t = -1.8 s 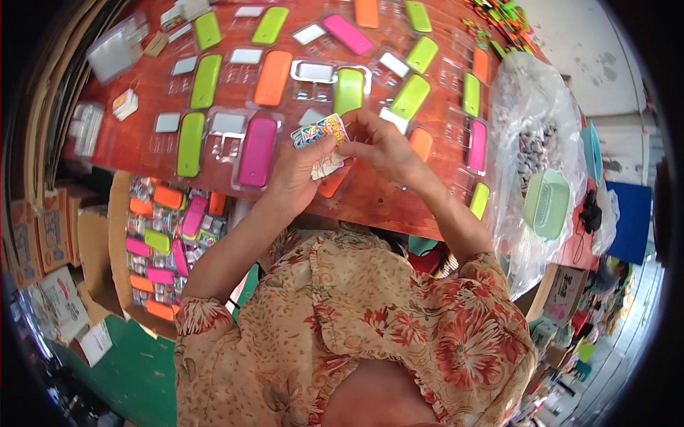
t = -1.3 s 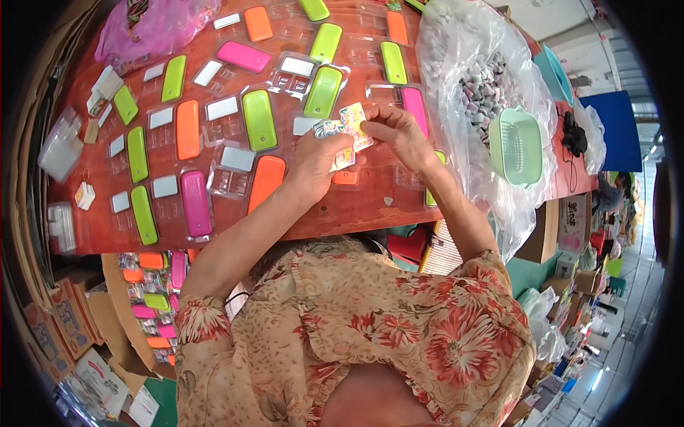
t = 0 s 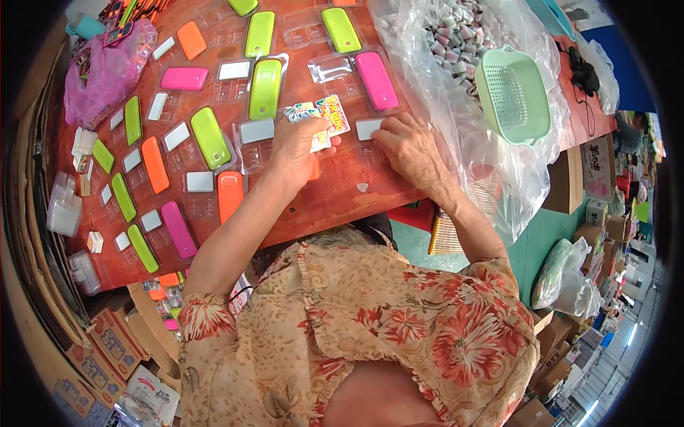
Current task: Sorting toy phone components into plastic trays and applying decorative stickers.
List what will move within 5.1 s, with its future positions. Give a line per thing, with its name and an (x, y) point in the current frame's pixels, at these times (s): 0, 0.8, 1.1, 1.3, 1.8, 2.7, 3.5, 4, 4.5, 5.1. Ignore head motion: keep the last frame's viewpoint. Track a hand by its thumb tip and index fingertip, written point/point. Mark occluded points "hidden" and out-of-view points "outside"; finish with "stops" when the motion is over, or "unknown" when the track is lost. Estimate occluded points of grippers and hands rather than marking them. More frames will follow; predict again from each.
stack of colorful sticker cards: (318, 121) (293, 106) (295, 99) (293, 95) (268, 69) (270, 54) (263, 52) (237, 47) (207, 54) (222, 61)
white-backed sticker card: hidden hidden (304, 79) (302, 69) (295, 50) (285, 22) stops
left hand: (328, 121)/(326, 113) (305, 102)/(309, 91) (310, 90)/(310, 87) (308, 87)/(308, 80) (276, 58)/(281, 56) (272, 40)/(283, 43) (271, 43)/(277, 45) (241, 35)/(248, 38) (213, 44)/(219, 43) (226, 48)/(238, 49)
right hand: (388, 143)/(381, 137) (345, 81)/(340, 78) (310, 104)/(314, 92) (316, 85)/(311, 82) (320, 22)/(312, 20) (293, 30)/(298, 30) outside (255, 34)/(252, 33) (229, 9)/(226, 8) (235, 52)/(236, 52)

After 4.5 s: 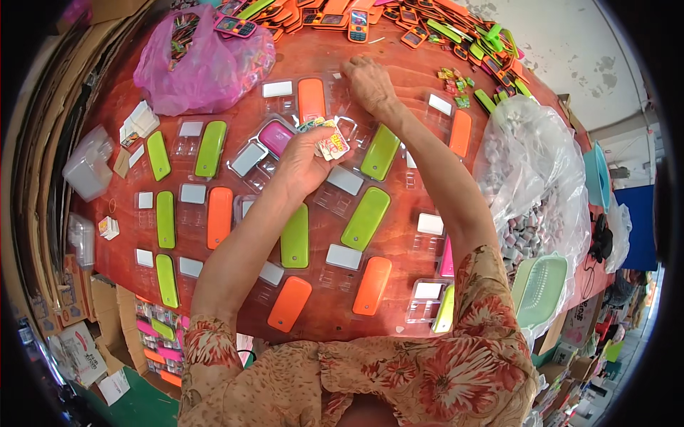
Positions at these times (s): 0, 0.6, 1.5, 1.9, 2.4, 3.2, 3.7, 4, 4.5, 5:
stack of colorful sticker cards: (329, 140) (338, 154) (311, 147) (300, 149) (282, 158) (121, 253) (116, 254) (107, 258) stops
pink plastic bag of small parts: (203, 62) (203, 62) (203, 62) (203, 62) (203, 62) (203, 62) (203, 62) (203, 62) (218, 54) (203, 64)
left hand: (334, 124)/(337, 124) (345, 138)/(351, 140) (318, 130)/(324, 131) (305, 130)/(313, 131) (279, 125)/(289, 123) (126, 225)/(130, 216) (121, 235)/(113, 238) (109, 242)/(103, 245) (141, 172)/(139, 166) (194, 94)/(198, 91)
right hand: (353, 80)/(350, 76) (350, 146)/(348, 143) (354, 78)/(345, 65) (350, 80)/(352, 76) (301, 155)/(292, 140) (343, 122)/(336, 111) (277, 158)/(269, 148) (233, 156)/(225, 150) (253, 64)/(253, 61) (234, 47)/(229, 45)

